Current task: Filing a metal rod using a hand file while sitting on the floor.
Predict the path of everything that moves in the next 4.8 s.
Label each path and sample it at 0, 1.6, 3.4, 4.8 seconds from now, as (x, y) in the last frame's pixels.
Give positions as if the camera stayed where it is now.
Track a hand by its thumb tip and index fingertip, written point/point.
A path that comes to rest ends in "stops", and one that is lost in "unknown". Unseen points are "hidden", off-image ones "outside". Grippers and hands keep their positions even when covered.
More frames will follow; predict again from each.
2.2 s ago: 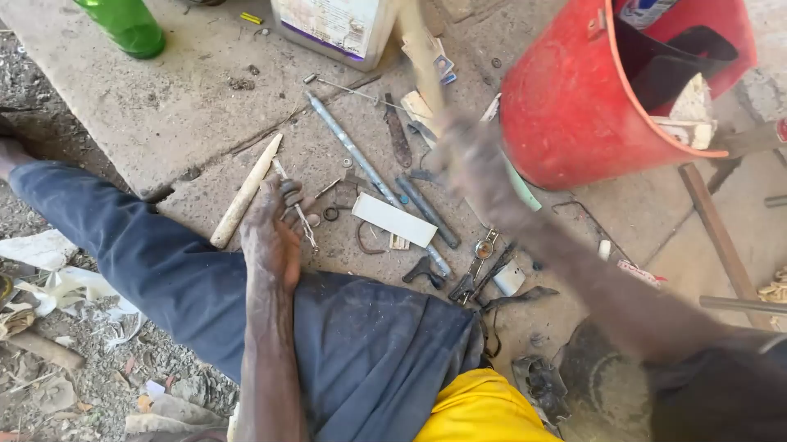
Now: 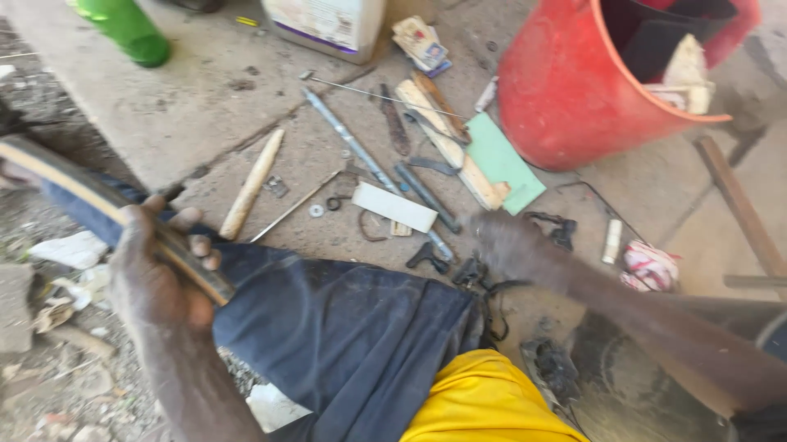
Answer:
curved striped rod: (117, 211) (273, 205) (257, 205) (257, 207)
small flat hand file: hidden hidden (326, 144) (305, 147)
left hand: (118, 212)/(148, 198) (286, 215)/(278, 200) (264, 217)/(254, 198) (263, 215)/(256, 196)
right hand: (478, 231)/(473, 216) (403, 171)/(406, 166) (331, 159)/(335, 155) (312, 168)/(326, 175)

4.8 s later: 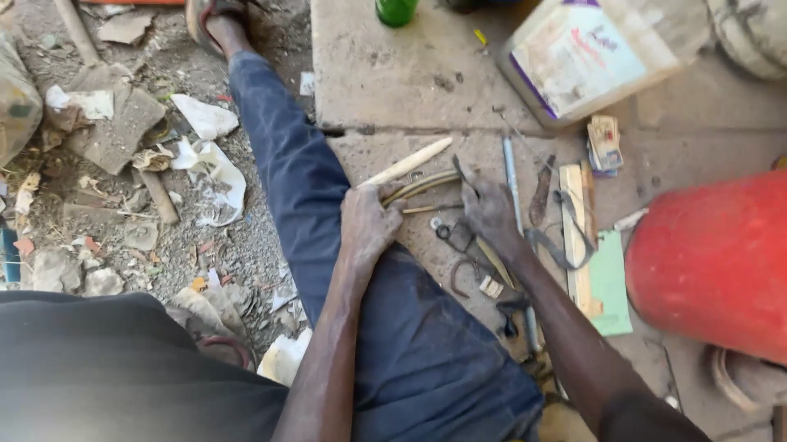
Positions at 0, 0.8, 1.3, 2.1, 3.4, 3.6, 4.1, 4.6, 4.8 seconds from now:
curved striped rod: (396, 196) (387, 198) (400, 200) (393, 201) (365, 253) (359, 252) (354, 272) (358, 257) (356, 256)
small flat hand file: (461, 172) (450, 164) (465, 181) (453, 172) (434, 196) (413, 201) (402, 208) (393, 234) (390, 230)
left hand: (398, 206)/(400, 187) (394, 208)/(396, 186) (402, 213)/(404, 192) (399, 213)/(399, 194) (331, 294)/(326, 269) (318, 308)/(318, 277) (388, 247)/(378, 231) (392, 242)/(379, 233) (392, 240)/(377, 240)
right hand: (457, 192)/(459, 204) (459, 178)/(454, 182) (465, 200)/(464, 197) (458, 188)/(457, 178) (443, 211)/(432, 205) (424, 220)/(416, 237) (413, 230)/(406, 208) (399, 248)/(390, 225) (397, 248)/(382, 220)

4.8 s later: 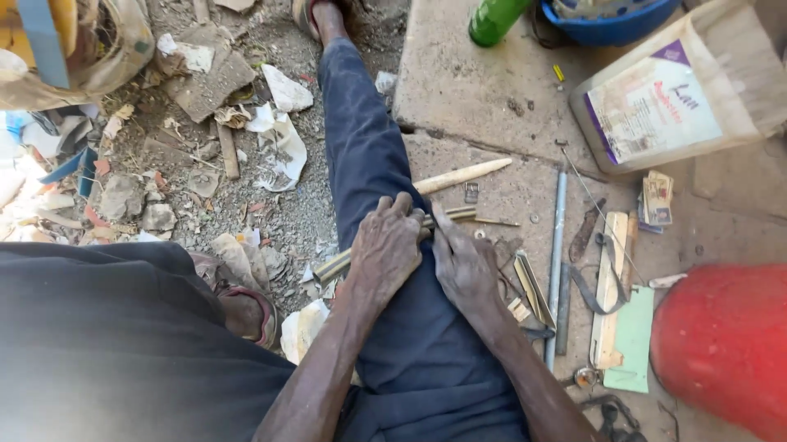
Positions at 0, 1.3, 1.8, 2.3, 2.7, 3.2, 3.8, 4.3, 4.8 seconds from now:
curved striped rod: (391, 237) (385, 236) (384, 232) (351, 245) (357, 249) (358, 249) (354, 246) (351, 239) (356, 244)
small flat hand file: (434, 219) (425, 221) (444, 212) (425, 213) (423, 226) (417, 218) (413, 213) (408, 209) (418, 238)
left hand: (429, 231)/(414, 227) (409, 230)/(409, 227) (417, 223)/(405, 216) (410, 227)/(408, 213) (413, 227)/(406, 222) (412, 225)/(407, 232) (400, 228)/(401, 225) (410, 230)/(402, 224) (413, 228)/(404, 222)
right hand: (436, 236)/(429, 207) (430, 235)/(425, 209) (447, 230)/(439, 212) (434, 233)/(430, 207) (426, 230)/(422, 204) (424, 238)/(424, 214) (417, 230)/(415, 207) (416, 230)/(409, 205) (423, 247)/(416, 219)

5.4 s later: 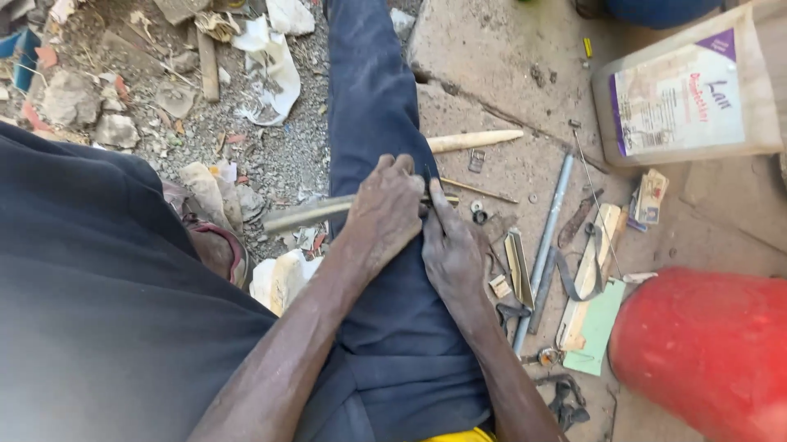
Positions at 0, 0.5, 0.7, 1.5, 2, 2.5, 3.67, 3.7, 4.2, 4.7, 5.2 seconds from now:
small flat hand file: (428, 188) (425, 197) (425, 197) (433, 207) (424, 186) (430, 206) (453, 203) (451, 200) (433, 175) (435, 206) (430, 172)
right hand: (434, 213)/(432, 182) (428, 217)/(429, 194) (428, 218)/(427, 188) (435, 224)/(434, 198) (429, 210)/(428, 178) (432, 225)/(434, 199) (450, 225)/(450, 210) (449, 226)/(449, 211) (436, 200)/(434, 171) (435, 218)/(432, 199) (432, 199)/(434, 174)

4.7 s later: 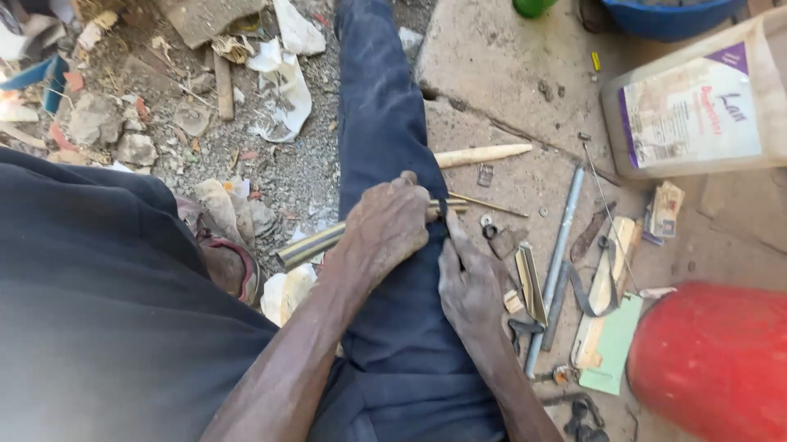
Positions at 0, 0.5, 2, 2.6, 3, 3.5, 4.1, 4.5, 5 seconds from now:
small flat hand file: (444, 219) (439, 184) (433, 184) (447, 211) (441, 202) (431, 187) (454, 200) (437, 184) (430, 176)
left hand: (429, 216)/(425, 210) (431, 204)/(419, 202) (418, 206)/(413, 205) (427, 204)/(419, 195) (422, 200)/(411, 190) (406, 210)/(411, 196) (442, 204)/(431, 205) (433, 206)/(431, 210) (417, 205)/(407, 210)
right hand: (444, 230)/(441, 211) (442, 211)/(443, 186) (432, 207)/(434, 191) (443, 239)/(450, 227) (438, 227)/(439, 206) (429, 206)/(433, 190) (457, 231)/(458, 201) (438, 211)/(443, 188) (433, 205)/(433, 189)

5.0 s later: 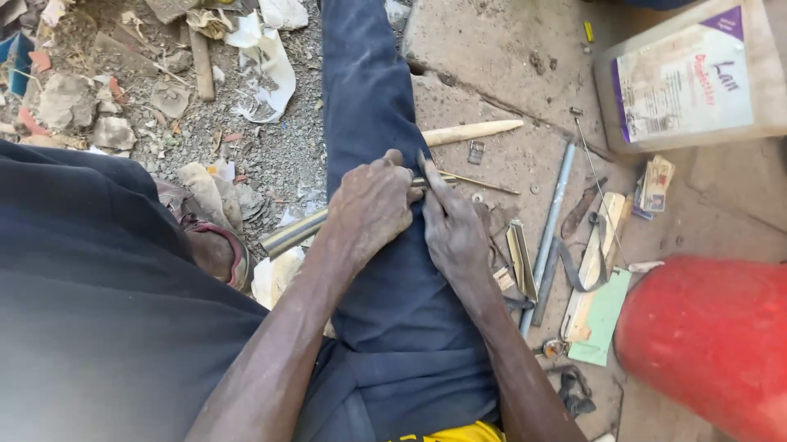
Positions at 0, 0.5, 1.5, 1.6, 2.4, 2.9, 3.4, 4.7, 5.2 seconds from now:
curved striped rod: (352, 204) (362, 214) (362, 215) (368, 218) (354, 196) (361, 207) (369, 212) (360, 206) (361, 198)
small flat hand file: (423, 168) (438, 204) (431, 188) (442, 214) (428, 189) (429, 162) (444, 201) (431, 175) (497, 206)
left hand: (411, 198)/(401, 203) (423, 198)/(408, 194) (421, 207)/(408, 211) (421, 209)/(409, 213) (409, 191)/(404, 205) (418, 195)/(408, 196) (430, 201)/(413, 203) (416, 192)/(407, 194) (429, 187)/(412, 191)
right hand: (426, 197)/(427, 182) (428, 221)/(435, 205) (432, 216)/(434, 188) (441, 241)/(446, 214) (432, 226)/(436, 213) (431, 191)/(432, 169) (444, 218)/(446, 191) (433, 203)/(434, 175) (502, 243)/(506, 217)

